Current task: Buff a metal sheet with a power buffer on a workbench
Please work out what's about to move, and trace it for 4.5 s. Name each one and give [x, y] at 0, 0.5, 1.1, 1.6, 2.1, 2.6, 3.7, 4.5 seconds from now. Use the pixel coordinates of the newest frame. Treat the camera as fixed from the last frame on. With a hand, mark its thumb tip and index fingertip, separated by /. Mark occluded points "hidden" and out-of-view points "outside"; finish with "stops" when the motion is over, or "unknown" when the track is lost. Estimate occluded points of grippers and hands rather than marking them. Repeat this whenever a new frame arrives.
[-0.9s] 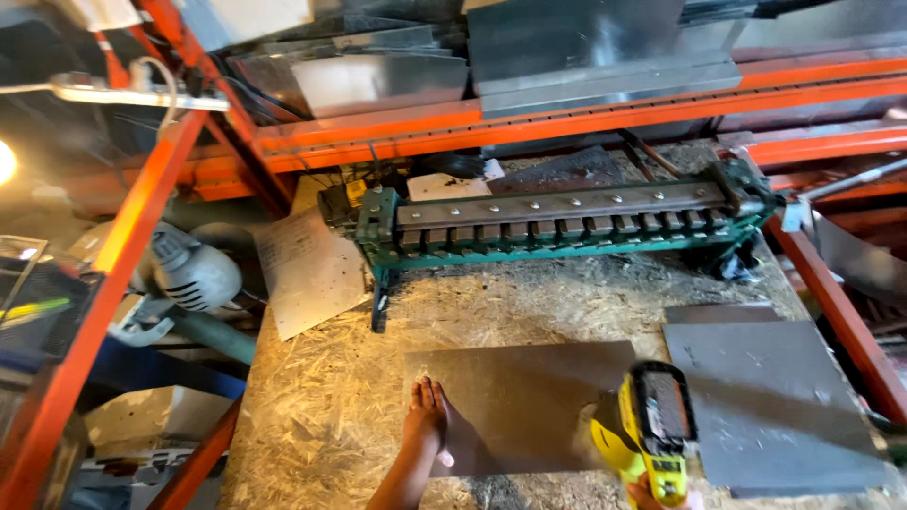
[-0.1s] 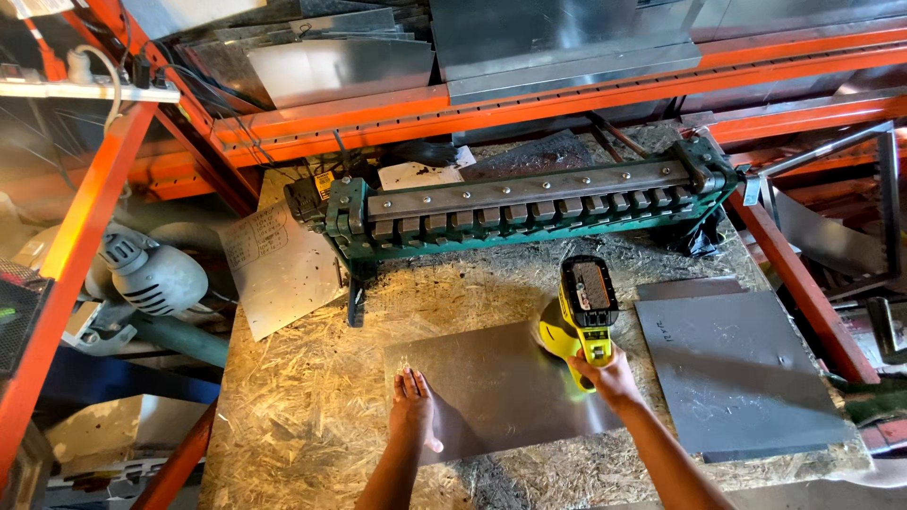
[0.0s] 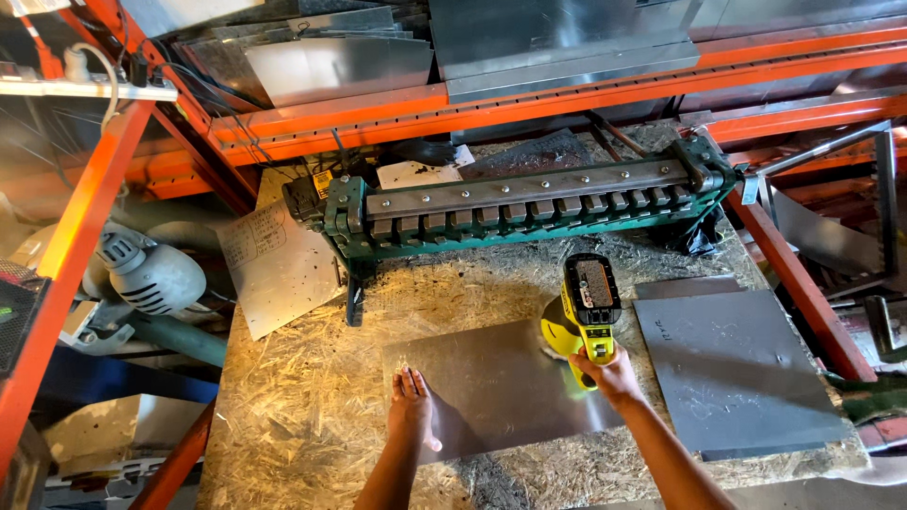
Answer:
yellow and black power buffer: [585, 313] [606, 356] [594, 407] [530, 382] [499, 338] [493, 392] [562, 371] [574, 365]
left hand: [439, 452]/[414, 371] [436, 453]/[413, 371] [437, 452]/[414, 371] [433, 449]/[414, 371] [442, 454]/[418, 370] [432, 437]/[418, 372] [418, 425]/[422, 372] [462, 422]/[441, 380]
right hand: [572, 359]/[579, 359] [595, 411]/[600, 414] [587, 471]/[597, 477] [530, 443]/[541, 443] [489, 389]/[498, 385] [497, 453]/[496, 440] [573, 415]/[560, 404] [553, 410]/[557, 409]

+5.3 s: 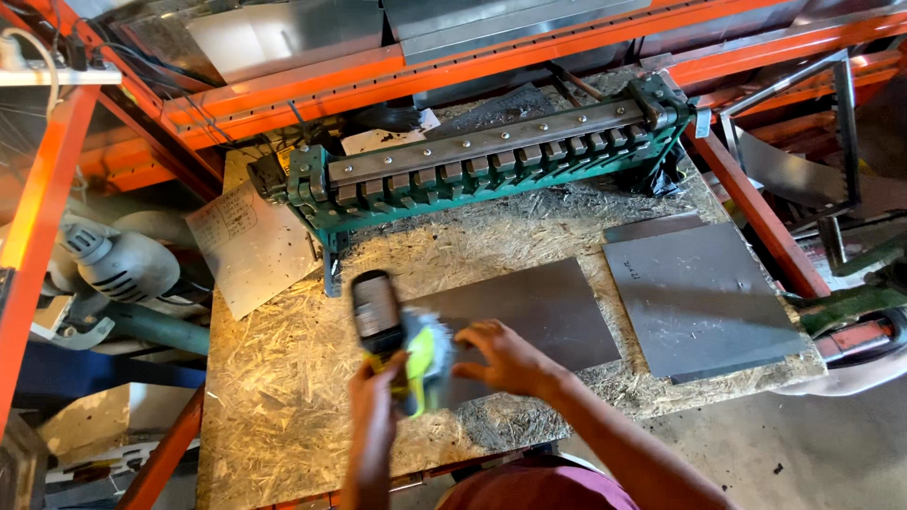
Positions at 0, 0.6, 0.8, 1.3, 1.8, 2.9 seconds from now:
yellow and black power buffer: [397, 343] [256, 388] [257, 393] [252, 400] stops
long rectangular metal sheet: [493, 329] [493, 329] [493, 329] [493, 329] [483, 332] [568, 301]
left hand: [405, 356]/[399, 352] [263, 392]/[257, 398] [264, 402]/[261, 396] [349, 381]/[346, 382] [389, 370]/[377, 382] [400, 312]/[395, 310]
right hand: [453, 374]/[454, 344] [583, 340]/[585, 343] [584, 332]/[587, 336] [594, 320]/[606, 313] [585, 320]/[602, 320] [692, 350]/[698, 346]

